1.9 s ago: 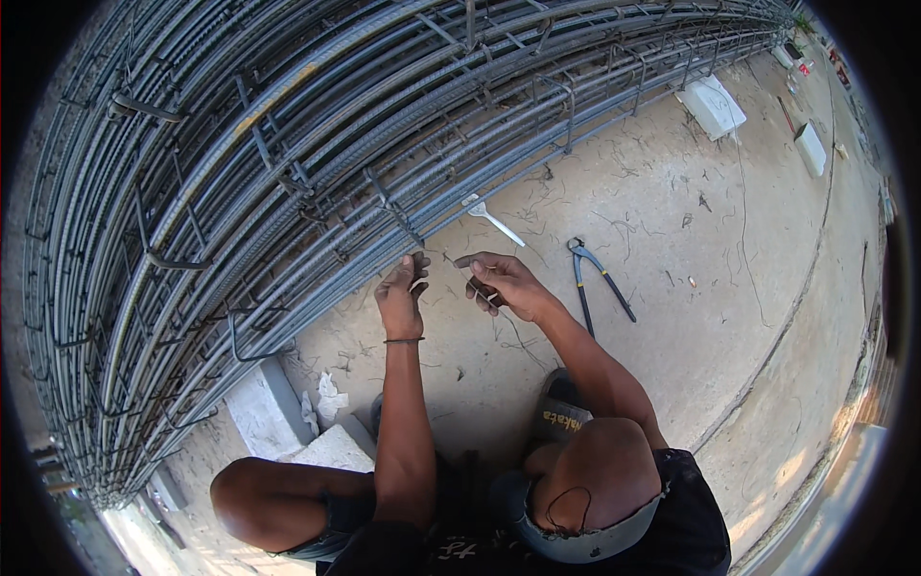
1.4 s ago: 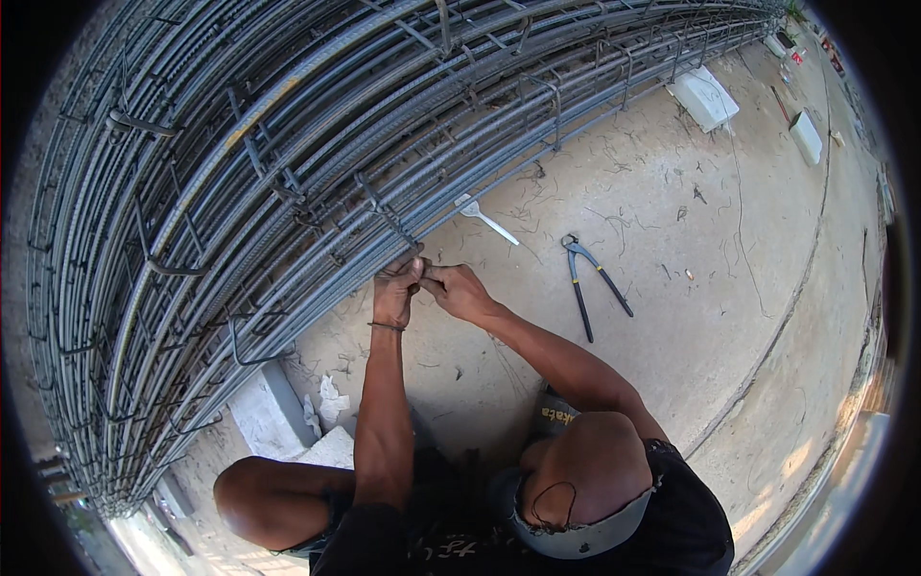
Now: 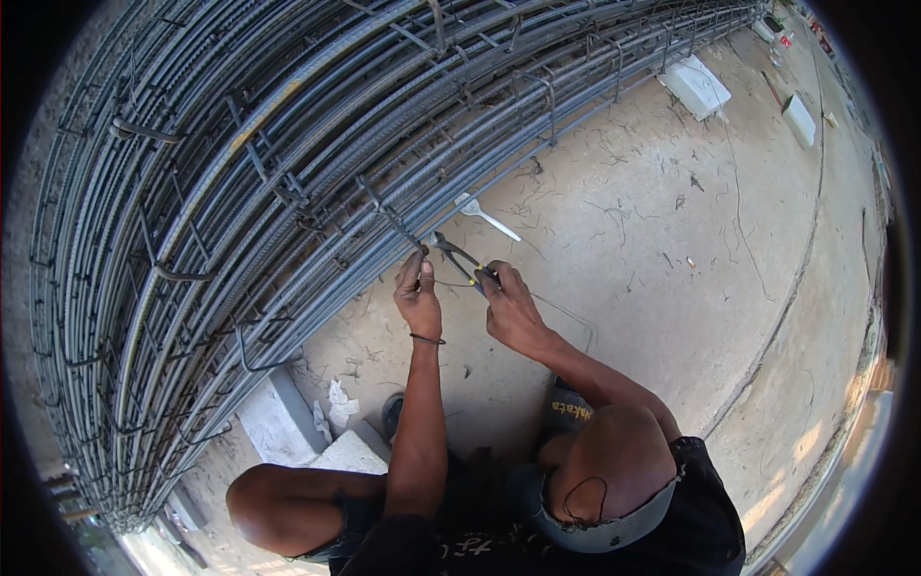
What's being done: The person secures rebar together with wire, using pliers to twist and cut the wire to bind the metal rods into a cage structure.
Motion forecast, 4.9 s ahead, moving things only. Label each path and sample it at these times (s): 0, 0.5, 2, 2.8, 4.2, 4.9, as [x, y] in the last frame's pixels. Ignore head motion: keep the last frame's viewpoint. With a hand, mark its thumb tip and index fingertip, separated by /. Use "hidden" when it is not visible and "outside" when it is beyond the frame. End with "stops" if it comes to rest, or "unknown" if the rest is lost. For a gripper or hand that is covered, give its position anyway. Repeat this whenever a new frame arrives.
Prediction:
end-cutting pliers with dark handles: [469, 268] [463, 275] [466, 249] [474, 281] [472, 271] [480, 262]
thin tie wire: [540, 298] [539, 298] [547, 224] [513, 337] hidden hidden
left hand: [429, 264]/[423, 250] [433, 270]/[427, 257] [472, 246]/[472, 238] [470, 248]/[468, 254] [464, 241]/[468, 250] [474, 232]/[479, 244]
right hand: [498, 305]/[486, 277] [482, 302]/[475, 273] [506, 248]/[491, 240] [505, 315]/[498, 289] [503, 286]/[513, 281] [508, 293]/[519, 283]

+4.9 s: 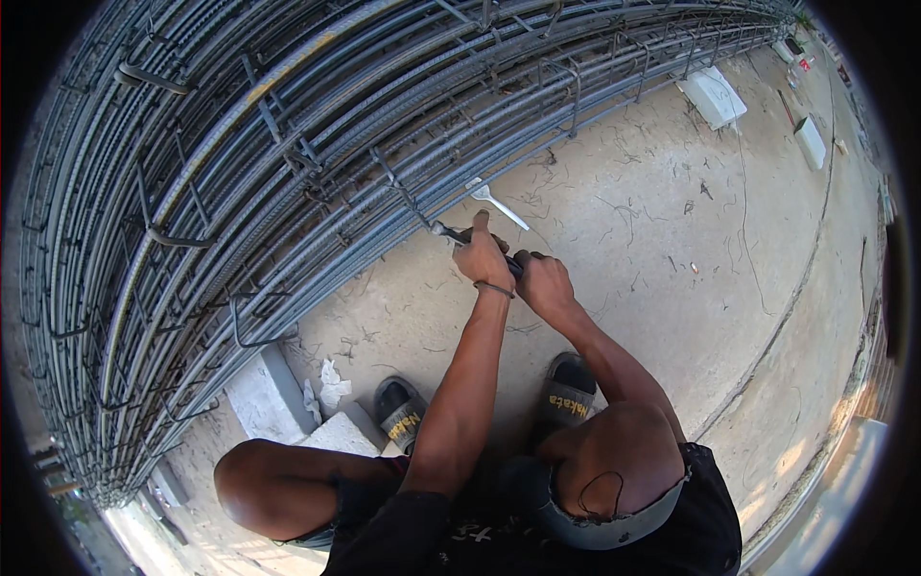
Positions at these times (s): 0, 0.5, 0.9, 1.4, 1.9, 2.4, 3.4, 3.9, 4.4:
end-cutting pliers with dark handles: [479, 249] [467, 274] [471, 277] [528, 252] [549, 236] [612, 234] stops
thin tie wire: hidden hidden [527, 347] [515, 346] [514, 327] [522, 288] [641, 149] [609, 115] [578, 128]
left hand: [477, 219]/[481, 231] [456, 227]/[460, 246] [464, 240]/[459, 249] [526, 245]/[519, 234] [506, 238]/[504, 224] [494, 211]/[528, 209] [553, 170]/[557, 169] [539, 151]/[541, 144] [549, 159]/[549, 156]
right hand: [506, 282]/[518, 273] [498, 306]/[502, 271] [502, 315]/[484, 300] [512, 318]/[532, 297] [570, 279]/[560, 281] [539, 302]/[528, 290] [659, 167]/[654, 160] [629, 110]/[618, 104] [602, 119]/[592, 119]

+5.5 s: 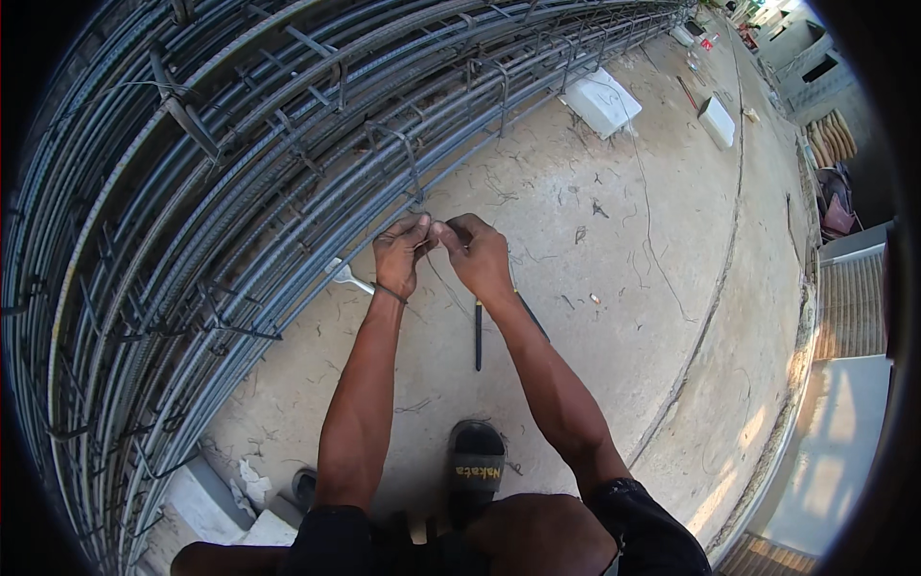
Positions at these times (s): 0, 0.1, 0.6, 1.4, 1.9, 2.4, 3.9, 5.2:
end-cutting pliers with dark handles: [486, 300] [486, 300] [486, 300] [486, 300] [486, 300] [494, 299] [449, 263] [450, 264]
thin tie wire: [436, 271] [450, 278] [433, 286] [473, 229] [461, 242] [436, 271] [441, 292] hidden
left hand: [423, 220]/[428, 219] [430, 222]/[433, 222] [415, 223]/[416, 225] [443, 238]/[425, 232] [438, 210]/[427, 210] [413, 215]/[419, 209] [417, 221]/[436, 222] [467, 227]/[474, 229]
right hand: [432, 234]/[439, 229] [437, 224]/[446, 223] [447, 204]/[445, 200] [499, 276]/[506, 276] [484, 309]/[520, 287] [490, 311]/[505, 305] [452, 273]/[451, 273] [453, 306]/[460, 313]

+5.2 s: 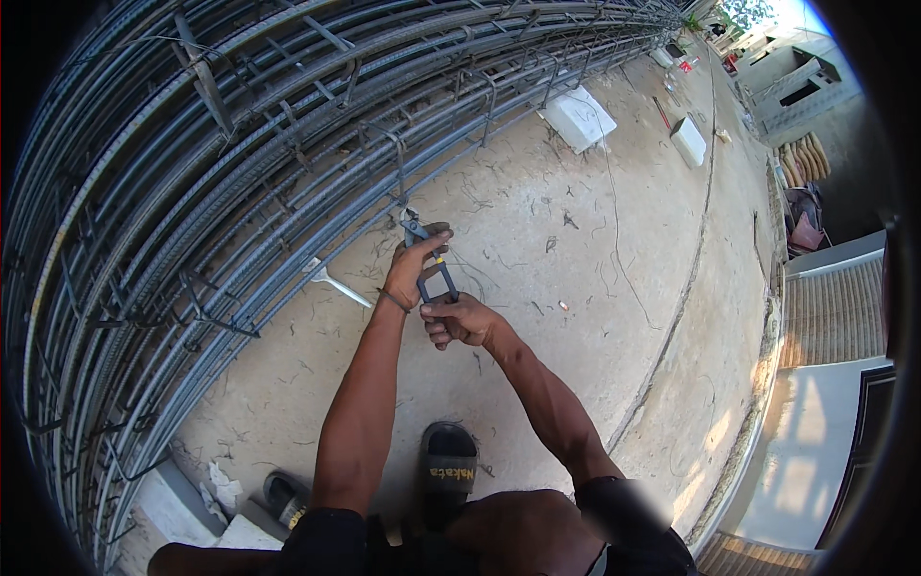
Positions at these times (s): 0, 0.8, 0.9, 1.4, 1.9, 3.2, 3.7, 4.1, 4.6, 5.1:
end-cutting pliers with dark handles: [429, 265] [444, 253] [447, 252] [432, 267] [445, 255] [442, 265] [438, 257] [440, 261] [437, 260] [419, 261]
thin tie wire: hidden hidden hidden [439, 356] hidden hidden hidden hidden hidden [472, 278]
left hand: [442, 231]/[448, 234] [442, 217]/[444, 235] [445, 218]/[446, 232] [444, 229]/[438, 246] [444, 227]/[442, 241] [454, 220]/[433, 249] [439, 218]/[438, 234] [438, 220]/[444, 227] [434, 213]/[434, 230] [419, 229]/[419, 241]
right hand: [425, 308]/[432, 316] [457, 288]/[472, 276] [456, 284]/[469, 277] [427, 312]/[424, 314] [444, 299]/[452, 300] [436, 313]/[453, 284] [458, 270]/[450, 275] [467, 265]/[452, 277] [443, 316]/[478, 268] [422, 299]/[425, 312]

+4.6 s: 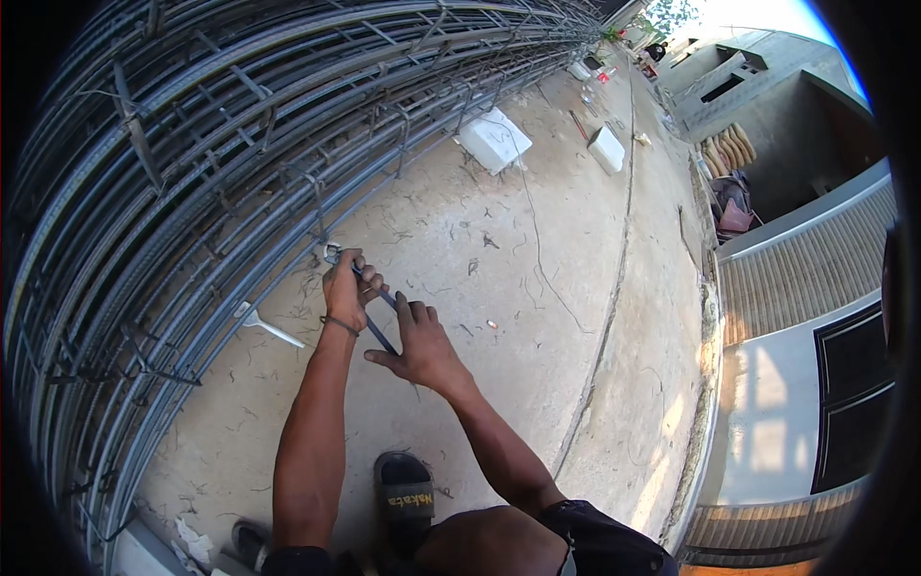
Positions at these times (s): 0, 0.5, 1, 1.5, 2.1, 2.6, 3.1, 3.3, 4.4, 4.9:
end-cutting pliers with dark handles: [366, 294] [349, 296] [348, 338] [391, 330] [388, 352] stops
thin tie wire: hidden [401, 308] [392, 324] [273, 431] [230, 477] [235, 473] [174, 482] [123, 492] [125, 468] [117, 495]
left hand: [359, 247]/[361, 264] [345, 265]/[347, 277] [327, 310]/[333, 315] [258, 384]/[273, 379] [194, 472]/[203, 462] [184, 464]/[195, 455] [151, 493]/[153, 482] [123, 509]/[119, 502] [141, 458]/[142, 457] [136, 509]/[140, 500]
right hand: [378, 348]/[406, 298] [355, 333]/[359, 346] [374, 370]/[330, 365] [382, 377]/[379, 370] [252, 478]/[248, 477] [261, 477]/[261, 477] [206, 501]/[207, 483] [125, 506]/[134, 476] [80, 478]/[95, 471] [83, 479]/[99, 470]

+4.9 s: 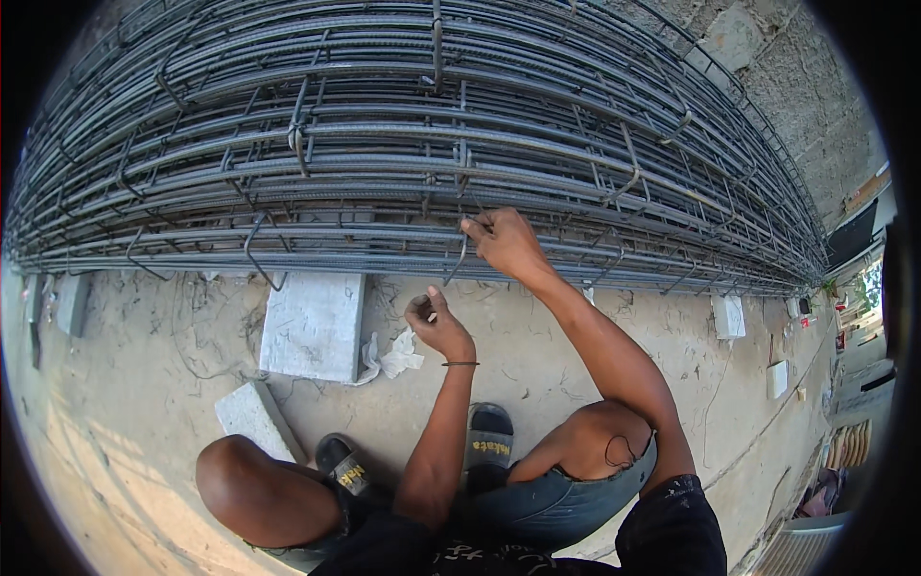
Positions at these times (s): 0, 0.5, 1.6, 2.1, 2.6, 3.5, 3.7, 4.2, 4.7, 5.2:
thin tie wire: [449, 262] [451, 236] [447, 237] [453, 244] [497, 284] [494, 293] [503, 299] [505, 299] [514, 278] [494, 266]
left hand: [437, 285]/[437, 287] [460, 259]/[452, 248] [448, 251]/[446, 242] [458, 252]/[452, 242] [451, 257]/[438, 245] [481, 281]/[477, 274] [499, 300]/[495, 295] [483, 277]/[481, 269] [447, 241]/[432, 226] [434, 226]/[425, 214]
right hand: [467, 225]/[480, 240] [454, 228]/[465, 239] [450, 245]/[460, 240] [456, 242]/[467, 236] [519, 308]/[513, 296] [503, 313]/[494, 311] [503, 301]/[493, 303] [504, 315]/[501, 309] [526, 285]/[518, 286] [510, 273]/[500, 272]

